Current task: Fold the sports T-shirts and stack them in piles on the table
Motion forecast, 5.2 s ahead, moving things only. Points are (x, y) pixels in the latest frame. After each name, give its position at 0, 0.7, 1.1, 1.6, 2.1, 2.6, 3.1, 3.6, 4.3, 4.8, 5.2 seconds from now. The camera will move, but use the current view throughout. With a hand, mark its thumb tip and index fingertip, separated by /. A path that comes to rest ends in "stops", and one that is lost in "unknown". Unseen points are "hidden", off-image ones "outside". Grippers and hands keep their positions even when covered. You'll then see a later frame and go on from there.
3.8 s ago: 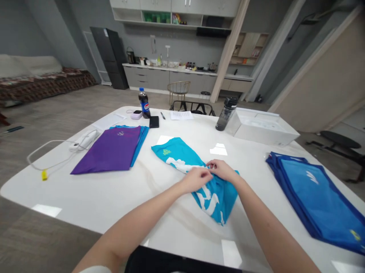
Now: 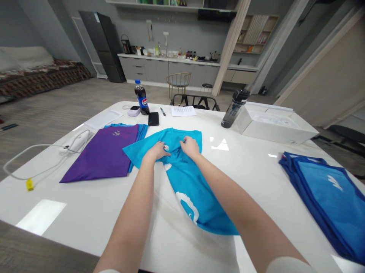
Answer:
turquoise sports T-shirt with white lettering: (185, 173) (200, 174) (205, 170) (209, 165) (214, 167) (214, 166) (199, 176) (206, 187) (208, 186) stops
left hand: (170, 153)/(166, 144) (175, 148)/(164, 141) (189, 142)/(179, 135) (183, 139)/(178, 131) (213, 165)/(216, 159) (228, 184)/(232, 184) (161, 213)/(163, 215) (188, 261)/(188, 255) (203, 181)/(201, 167) (202, 175)/(200, 162) (214, 149)/(215, 147)
right hand: (182, 141)/(184, 141) (217, 153)/(219, 148) unknown

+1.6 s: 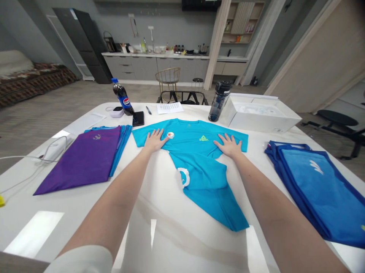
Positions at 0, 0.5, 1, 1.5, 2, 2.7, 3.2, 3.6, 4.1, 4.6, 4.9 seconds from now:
turquoise sports T-shirt with white lettering: (197, 161) (201, 162) (198, 162) (183, 174) (191, 184) (195, 182) (195, 182) (195, 182) (197, 176) (200, 176) (197, 173)
left hand: (168, 137)/(163, 130) (197, 161)/(201, 155) (209, 179)/(214, 179) (137, 217)/(142, 218) (165, 262)/(167, 255) (186, 178)/(185, 164) (186, 172)/(185, 159) (200, 145)/(201, 142) (204, 125)/(203, 123) (205, 124)/(205, 124) (195, 120)/(196, 118)
right hand: (215, 141)/(219, 134) (218, 160)/(219, 159) (216, 189)/(217, 187) (216, 209)/(213, 204) (247, 234)/(251, 234) (211, 177)/(210, 168) (222, 159)/(224, 156) (244, 138)/(244, 139) (248, 138)/(250, 138) (250, 134)/(250, 139) (214, 124)/(217, 129)

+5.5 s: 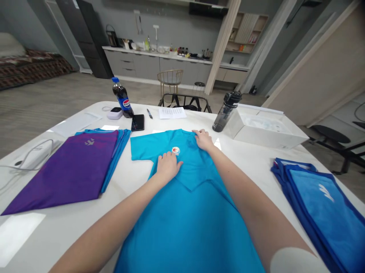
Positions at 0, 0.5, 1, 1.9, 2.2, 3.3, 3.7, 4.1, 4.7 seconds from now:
turquoise sports T-shirt with white lettering: (187, 199) (185, 191) (182, 188) (182, 186) (180, 185) (185, 200) (189, 202) (188, 203) (182, 206)
left hand: (182, 162)/(175, 158) (181, 142)/(179, 142) (175, 140)/(173, 137) (161, 139)/(155, 133) (161, 139)/(156, 133) (197, 176)/(202, 169) (211, 184)/(211, 183) (219, 200)/(218, 199) (193, 215)/(203, 211)
right hand: (196, 136)/(193, 131) (208, 130)/(206, 130) (205, 130)/(207, 132) (208, 138)/(209, 132) (201, 135)/(202, 131) (214, 208)/(217, 200) (249, 238)/(240, 231) (239, 253)/(245, 252) (210, 256)/(214, 261)

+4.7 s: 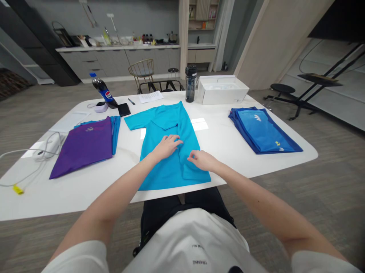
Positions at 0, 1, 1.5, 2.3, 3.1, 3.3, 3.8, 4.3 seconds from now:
turquoise sports T-shirt with white lettering: (170, 146) (170, 145) (170, 142) (169, 142) (169, 140) (167, 136) (174, 140) (175, 141)
left hand: (177, 146)/(183, 143) (187, 186)/(186, 184) (171, 130)/(171, 126) (157, 109)/(156, 111) (131, 114)/(128, 118) (141, 98)/(139, 102) (168, 108)/(169, 104) (161, 103)/(162, 101)
right hand: (188, 158)/(191, 161) (207, 182)/(205, 181) (190, 132)/(189, 134) (180, 103)/(181, 103) (152, 109)/(152, 109) (155, 103)/(155, 103) (185, 104)/(187, 110) (184, 106)/(186, 107)

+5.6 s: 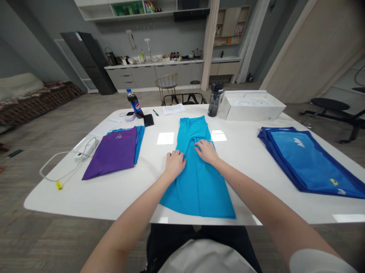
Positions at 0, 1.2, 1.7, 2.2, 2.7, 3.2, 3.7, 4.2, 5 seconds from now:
turquoise sports T-shirt with white lettering: (196, 165) (199, 165) (200, 164) (200, 163) (200, 164) (200, 162) (200, 162) (199, 163) (198, 125)
left hand: (185, 158)/(183, 157) (209, 211)/(205, 205) (202, 191)/(195, 189) (190, 144)/(188, 143) (199, 147)/(200, 148) (196, 161)/(197, 152) (186, 180)/(193, 179) (181, 208)/(189, 208) (189, 105)/(190, 106)
right hand: (195, 148)/(194, 146) (200, 171)/(195, 174) (198, 161)/(197, 162) (203, 135)/(201, 135) (207, 134)/(204, 132) (199, 150)/(198, 143) (213, 173)/(208, 170) (231, 208)/(226, 210) (209, 106)/(209, 108)

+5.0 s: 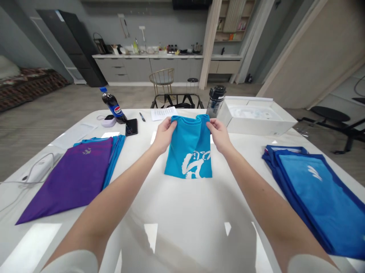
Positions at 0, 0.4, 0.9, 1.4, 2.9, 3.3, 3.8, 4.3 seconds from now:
turquoise sports T-shirt with white lettering: (189, 148) (188, 148) (188, 148) (188, 148) (189, 160) (188, 160) (191, 200) (192, 199)
left hand: (178, 120)/(179, 120) (172, 127)/(171, 126) (186, 139)/(186, 133) (185, 154)/(187, 148) (165, 187)/(169, 181) (165, 187)/(169, 180) (156, 253)/(165, 242) (171, 179)/(168, 169)
right hand: (206, 122)/(205, 123) (204, 129)/(204, 129) (187, 138)/(188, 132) (191, 155)/(190, 147) (210, 186)/(213, 191) (208, 185)/(212, 186) (224, 243)/(230, 249) (210, 180)/(216, 171)

